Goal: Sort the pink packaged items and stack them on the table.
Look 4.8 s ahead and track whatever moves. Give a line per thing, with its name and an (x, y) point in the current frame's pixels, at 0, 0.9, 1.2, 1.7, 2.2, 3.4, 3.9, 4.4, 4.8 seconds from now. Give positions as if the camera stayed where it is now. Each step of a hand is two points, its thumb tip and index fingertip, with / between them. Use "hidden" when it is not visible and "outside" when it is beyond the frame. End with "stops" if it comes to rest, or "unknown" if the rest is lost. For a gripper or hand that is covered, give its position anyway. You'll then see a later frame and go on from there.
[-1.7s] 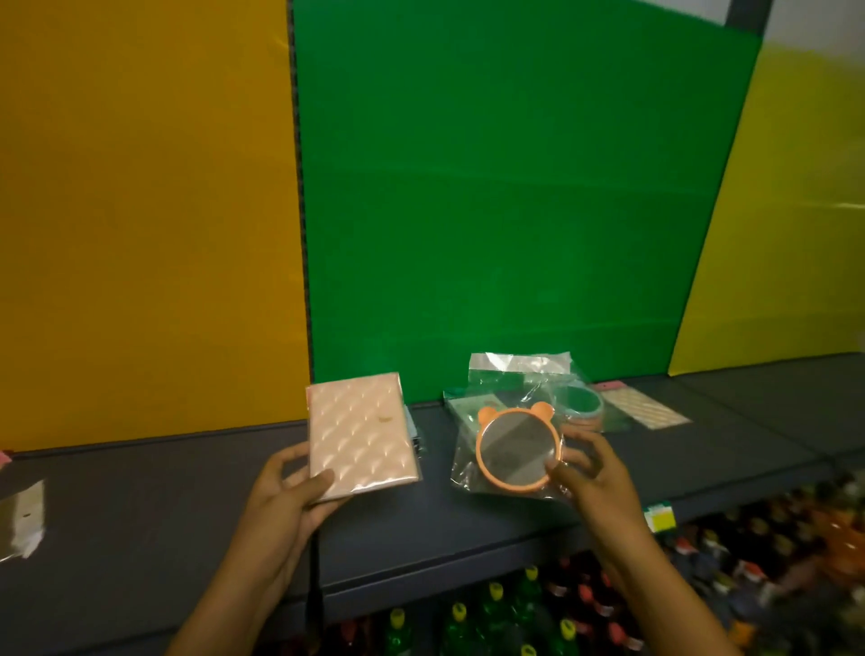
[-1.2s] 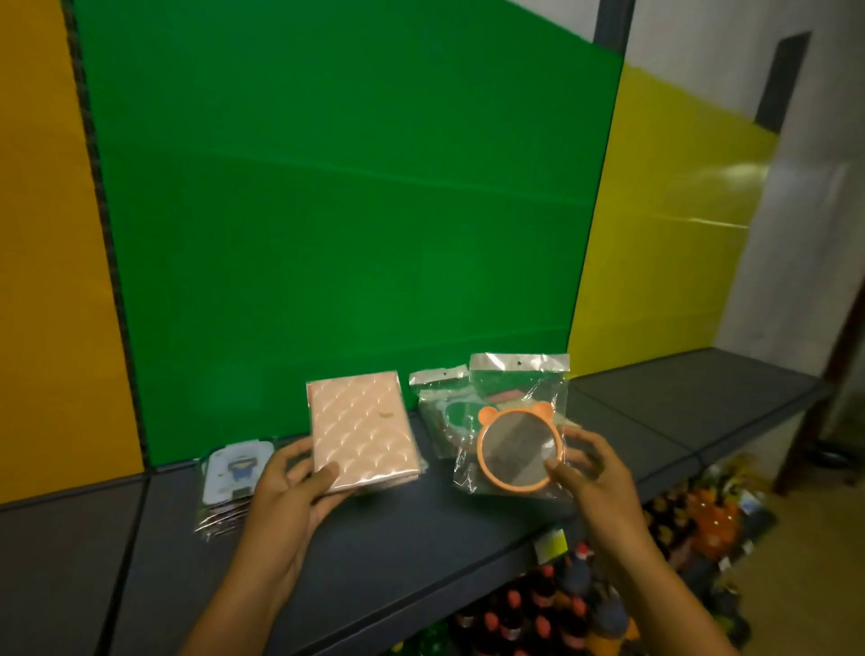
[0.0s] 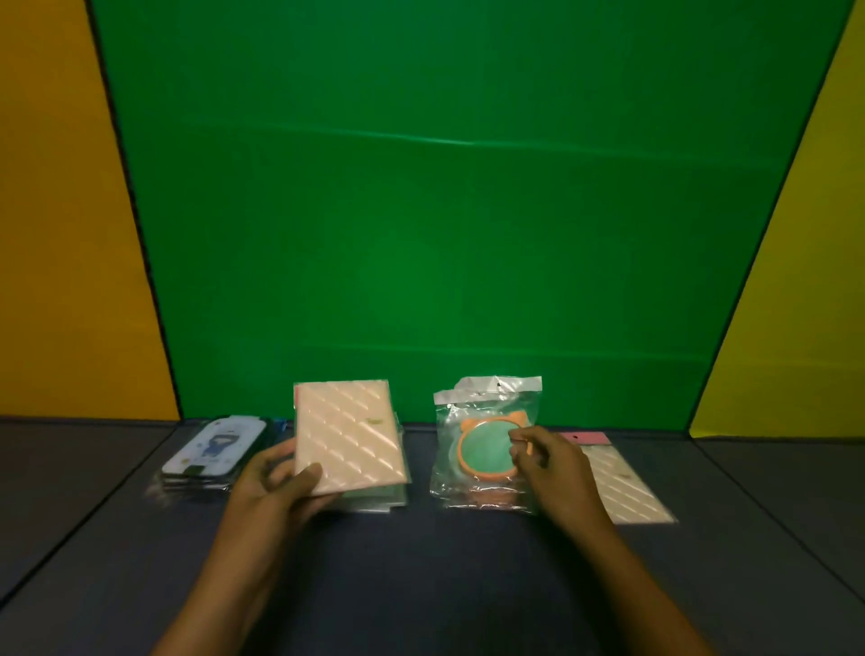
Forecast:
pink quilted packaged mirror: (349, 436) (405, 424) (472, 420) (647, 427) (672, 468) (667, 514) hidden hidden hidden
left hand: (319, 465)/(311, 437) (369, 456)/(358, 429) (433, 451)/(418, 423) (585, 454)/(569, 426) (625, 485)/(612, 460) (286, 584)/(243, 514) outside outside outside
right hand: (515, 446)/(511, 435) (544, 455)/(543, 431) (598, 463)/(600, 437) (689, 455)/(691, 431) (696, 460)/(689, 439) (428, 522)/(431, 453) (4, 644)/(68, 534) outside outside

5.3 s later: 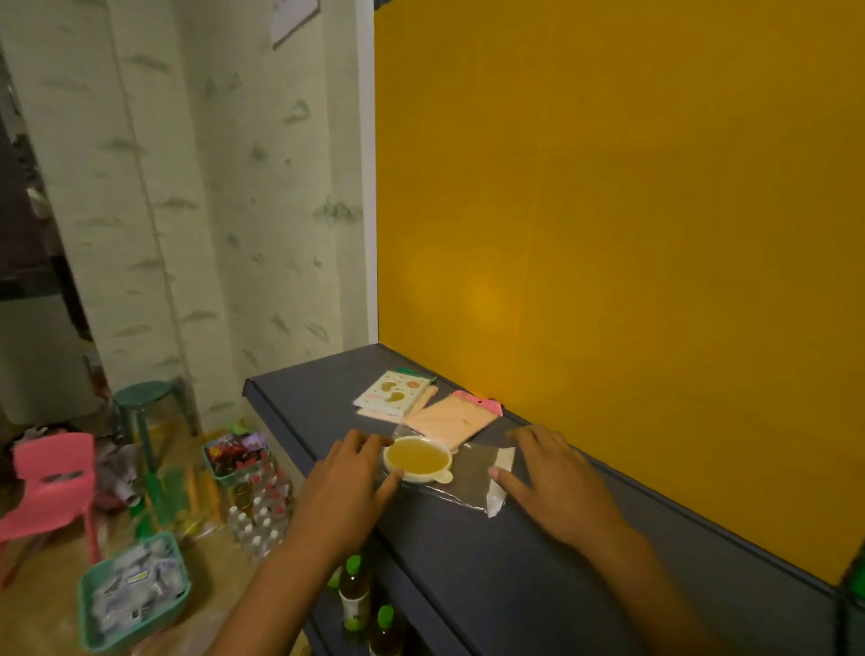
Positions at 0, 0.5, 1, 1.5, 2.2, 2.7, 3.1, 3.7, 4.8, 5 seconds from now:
cream bear-ear mirror in bag: (418, 459) (416, 456) (407, 482) (357, 415) (356, 346) (363, 345) (354, 343) (346, 346) (439, 403) (495, 478)
pink quilted mirror with pink header: (451, 419) (451, 419) (451, 419) (451, 419) (444, 417) (441, 414) (447, 418) (434, 408) (583, 526) outside
left hand: (406, 461)/(396, 426) (400, 438)/(389, 419) (381, 469)/(373, 460) (332, 430)/(340, 419) (342, 363)/(354, 364) (351, 361)/(359, 360) (345, 368)/(348, 358) (332, 360)/(334, 355) (407, 414)/(421, 398) (452, 490)/(477, 468)
right hand: (490, 461)/(504, 427) (460, 443)/(487, 420) (466, 442)/(496, 418) (454, 453)/(483, 433) (424, 408)/(475, 405) (408, 409)/(468, 396) (432, 412)/(458, 409) (405, 406)/(469, 386) (603, 572)/(623, 522) outside

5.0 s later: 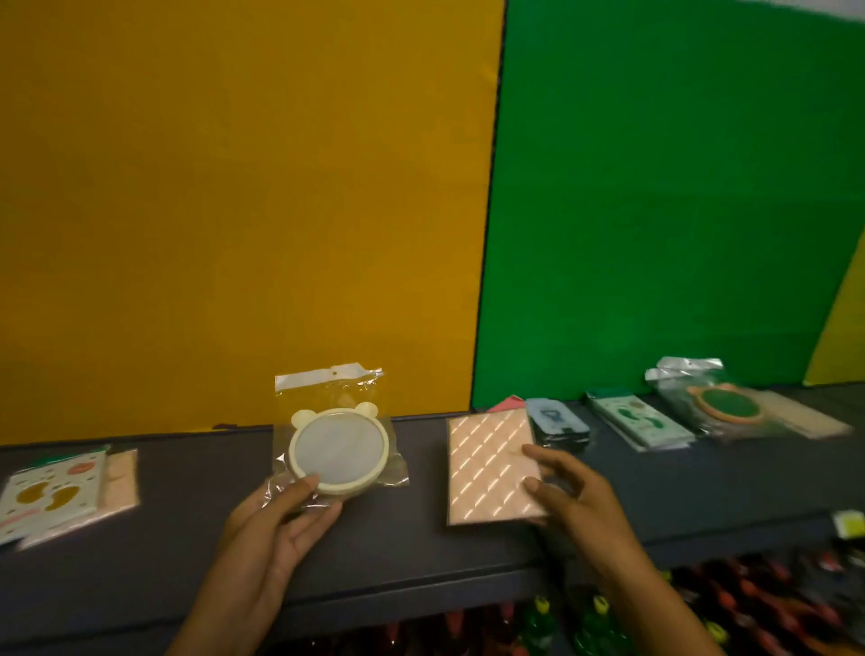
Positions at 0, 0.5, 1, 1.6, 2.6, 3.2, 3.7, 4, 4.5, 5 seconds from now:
cream bear-ear mirror in bag: (339, 450) (546, 435) (659, 391) (706, 371) (736, 376) (742, 383) (732, 392) stops
pink quilted mirror with pink header: (492, 467) (740, 483) (823, 426) (853, 392) (810, 396) (824, 394) (821, 395) (821, 395) (821, 395) hidden
left hand: (319, 479)/(319, 455) (538, 459)/(535, 439) (655, 407)/(650, 398) (706, 381)/(701, 375) (750, 387)/(734, 383) (753, 387)/(720, 376) (748, 387)/(701, 387) (739, 391)/(698, 382) (712, 409)/(669, 388) (611, 473)/(558, 443)
right hand: (527, 483)/(522, 451) (763, 517)/(756, 488) (856, 457)/(847, 434) outside (825, 406)/(810, 399) (839, 397)/(829, 387) (823, 401)/(809, 387) (807, 391)/(794, 374) (784, 390)/(767, 371) (665, 433)/(639, 397)

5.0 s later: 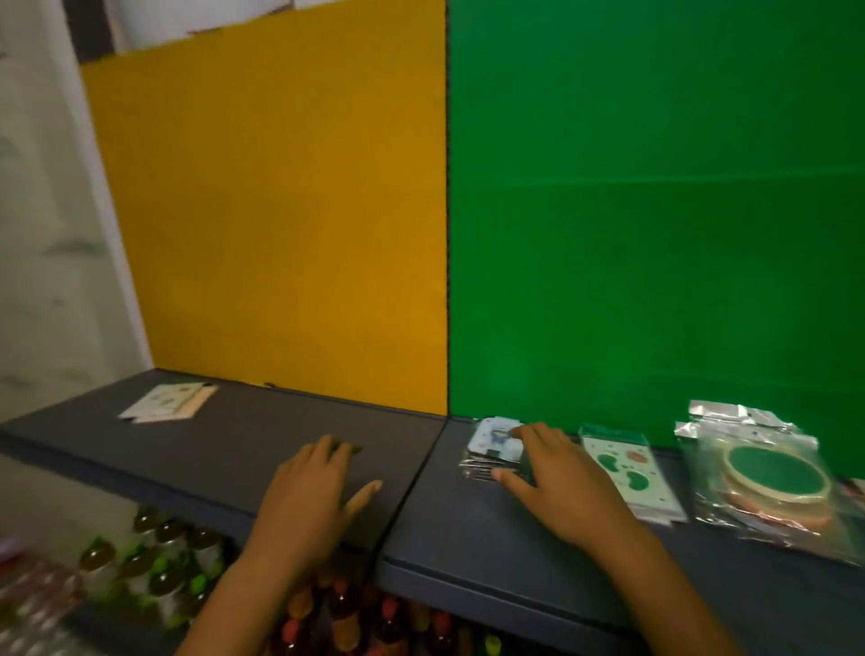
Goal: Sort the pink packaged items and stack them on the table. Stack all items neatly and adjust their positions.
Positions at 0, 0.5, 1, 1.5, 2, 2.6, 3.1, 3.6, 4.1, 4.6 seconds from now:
white footprint-print packaged mirror: (162, 399) (162, 399) (162, 399) (162, 399) (157, 397) (169, 399) (102, 387) (63, 394) (81, 390) (139, 383)
pink quilted packaged mirror: (193, 403) (193, 403) (193, 403) (193, 403) (193, 403) (193, 403) (172, 408) (166, 405) (185, 404) (232, 388)
left hand: (382, 476)/(365, 438) (164, 489)/(148, 455) (105, 421)/(85, 404) (121, 407)/(106, 393) (145, 391)/(122, 387) (151, 395)/(144, 388) (76, 389)/(78, 384) (34, 400)/(37, 391) (46, 397)/(51, 388) (100, 389)/(104, 382)
right hand: (491, 463)/(505, 423) (273, 445)/(293, 412) (194, 399)/(210, 377) (193, 392)/(208, 371) (184, 380)/(205, 362) (182, 383)/(209, 370) (142, 400)/(190, 381) (117, 415)/(185, 375) (182, 391)/(179, 376) (222, 391)/(224, 374)

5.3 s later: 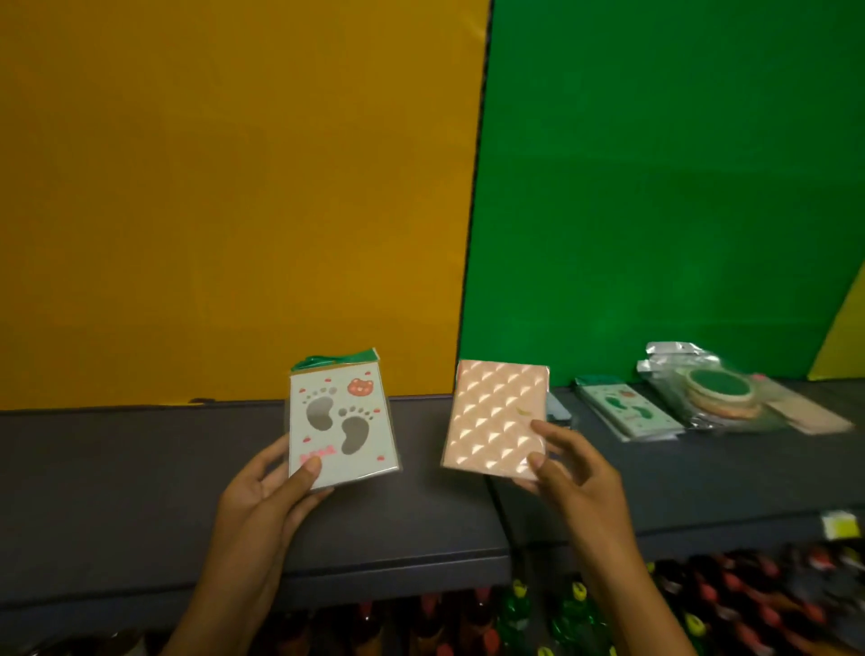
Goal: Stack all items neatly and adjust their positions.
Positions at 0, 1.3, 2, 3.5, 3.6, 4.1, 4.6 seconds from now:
white footprint-print packaged mirror: (342, 422) (649, 380) (644, 404) stops
pink quilted packaged mirror: (496, 418) (755, 379) (717, 367) (770, 400) (772, 400) (766, 391) (766, 391)
left hand: (320, 459)/(310, 431) (649, 392)/(642, 373) (655, 410)/(626, 394) (794, 370)/(770, 353) (794, 370)/(771, 351) (785, 375)/(754, 358) (691, 421)/(657, 399)
right hand: (532, 458)/(531, 427) (802, 400)/(802, 379) (778, 382)/(770, 361) (830, 400)/(816, 394) (830, 400)/(817, 394) (828, 370)/(814, 355) (766, 386)/(746, 365)

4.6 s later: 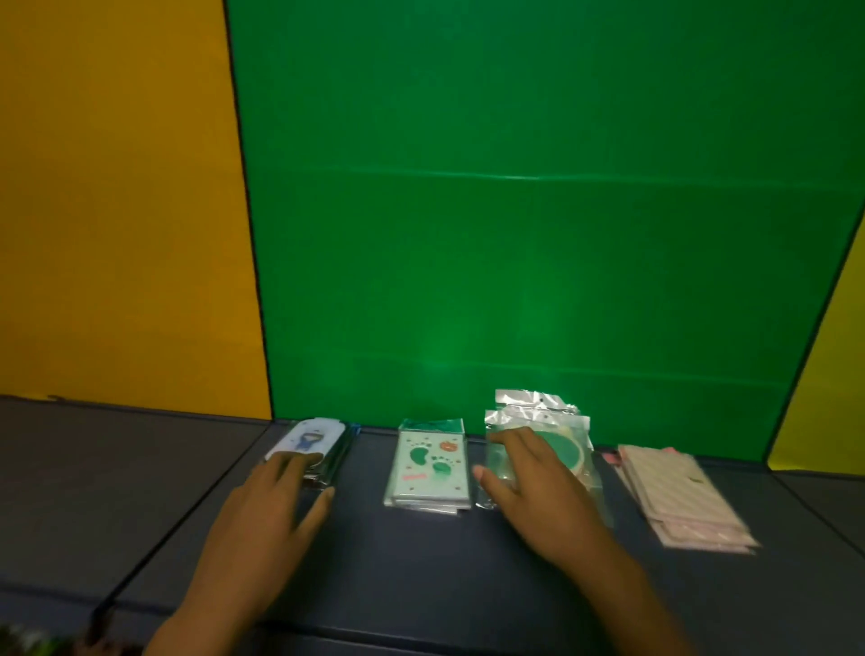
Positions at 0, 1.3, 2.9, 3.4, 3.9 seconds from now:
stack of cartoon-print packaged mirrors: (308, 444) (310, 449) (325, 427) (331, 429) (334, 431)
left hand: (333, 491)/(319, 456) (262, 444)/(264, 440) (288, 422)/(281, 391) unknown
right hand: (476, 461)/(484, 430) (307, 432)/(323, 435) (299, 428)/(336, 392) (314, 430)/(344, 399) (322, 438)/(345, 407)

